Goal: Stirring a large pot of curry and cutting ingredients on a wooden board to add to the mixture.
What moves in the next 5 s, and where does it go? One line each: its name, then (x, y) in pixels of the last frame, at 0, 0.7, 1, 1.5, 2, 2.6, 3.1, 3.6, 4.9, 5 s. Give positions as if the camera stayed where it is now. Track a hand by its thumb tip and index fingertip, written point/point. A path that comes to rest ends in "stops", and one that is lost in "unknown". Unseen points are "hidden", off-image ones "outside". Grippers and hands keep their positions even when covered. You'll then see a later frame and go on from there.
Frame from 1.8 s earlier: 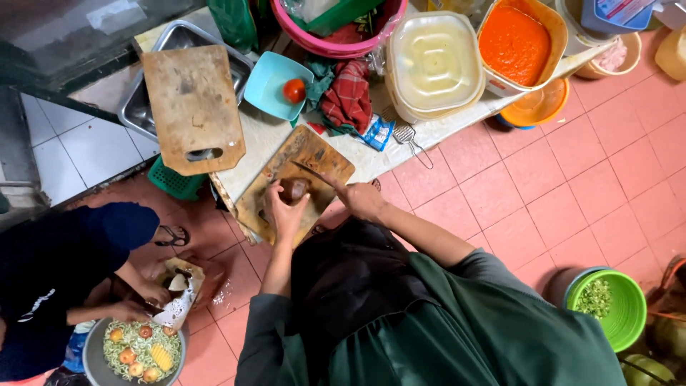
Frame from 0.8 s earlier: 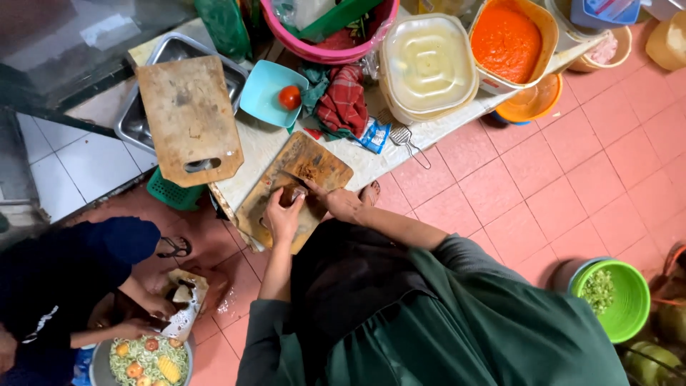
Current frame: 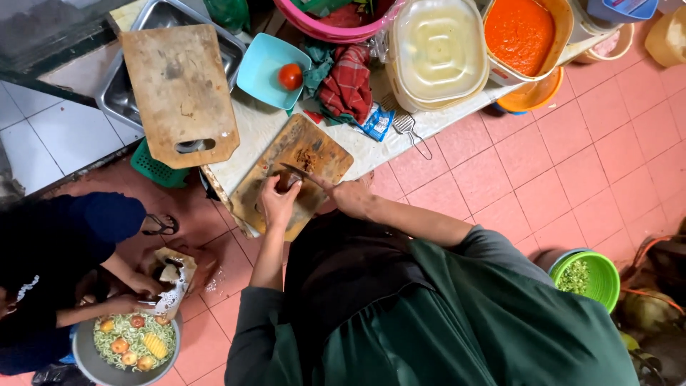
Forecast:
kitchen knife: (309, 177) (320, 175) (319, 190) (303, 181) (310, 173) (315, 184) (310, 191) (293, 182) (316, 185) (315, 184)
brown palm sugar block: (287, 181) (282, 181) (282, 185) (283, 188) (272, 187) (283, 189) (284, 194) (280, 192) (287, 186) (287, 187)
left hand: (301, 186)/(281, 179) (294, 182)/(274, 181) (296, 186)/(275, 178) (296, 190)/(279, 186) (280, 189)/(262, 179) (274, 183)/(264, 189) (298, 198)/(275, 186) (292, 194)/(278, 189) (297, 195)/(277, 182) (297, 196)/(278, 182)
right hand: (324, 203)/(314, 179) (340, 194)/(324, 172) (336, 205)/(320, 186) (322, 213)/(312, 182) (329, 193)/(321, 178) (335, 200)/(321, 182) (334, 207)/(319, 189) (315, 206)/(299, 185) (341, 202)/(326, 184) (339, 200)/(324, 183)

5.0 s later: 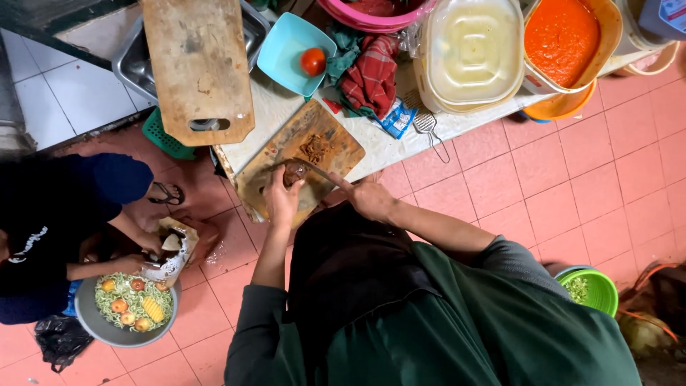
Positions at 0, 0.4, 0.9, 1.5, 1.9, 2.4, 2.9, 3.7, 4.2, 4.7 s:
kitchen knife: (323, 174) (299, 163) (320, 173) (294, 159) (322, 171) (302, 154) (324, 171) (309, 160) (321, 171) (317, 157)
right hand: (345, 192)/(332, 173) (321, 199)/(306, 160) (346, 191)/(332, 174) (313, 170)/(303, 160) (345, 186)/(330, 170) (324, 175)/(309, 151) (348, 184)/(356, 179) (326, 169)/(335, 164) (349, 181)/(356, 174) (336, 169)/(346, 165)

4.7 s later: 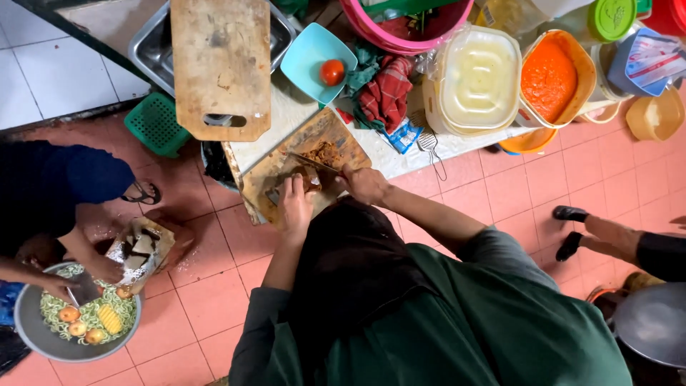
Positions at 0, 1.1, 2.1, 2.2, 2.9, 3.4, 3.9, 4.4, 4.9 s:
kitchen knife: (320, 166) (316, 171) (326, 179) (326, 179) (318, 178) (303, 162) (324, 174) (323, 169) (311, 175)
brown palm sugar block: (307, 178) (307, 184) (292, 178) (289, 178) (293, 177) (289, 170) (291, 177) stops
left hand: (314, 195)/(299, 177) (315, 195)/(301, 174) (300, 178)/(282, 174) (298, 179)/(279, 168) (303, 186)/(287, 174) (301, 175)/(282, 169) (293, 182)/(286, 164) (306, 181)/(284, 161) (308, 179)/(287, 164)
right hand: (339, 180)/(348, 177) (335, 183)/(344, 178) (349, 204)/(346, 193) (347, 203)/(347, 194) (339, 193)/(346, 190) (321, 172)/(326, 169) (342, 196)/(347, 192) (343, 190)/(348, 186) (327, 188)/(333, 181)

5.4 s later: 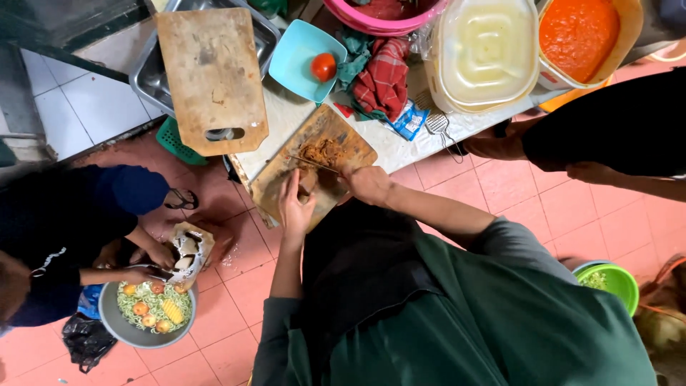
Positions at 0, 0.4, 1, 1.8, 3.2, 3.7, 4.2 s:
kitchen knife: (320, 166) (332, 183) (321, 171) (304, 162) (326, 178) (309, 173) (330, 166)
right hand: (340, 180)/(350, 176) (353, 197)/(361, 192) (345, 191)/(339, 174) (337, 208)/(316, 164) (358, 197)/(341, 179) (336, 191)/(318, 169) (351, 188)/(338, 168)

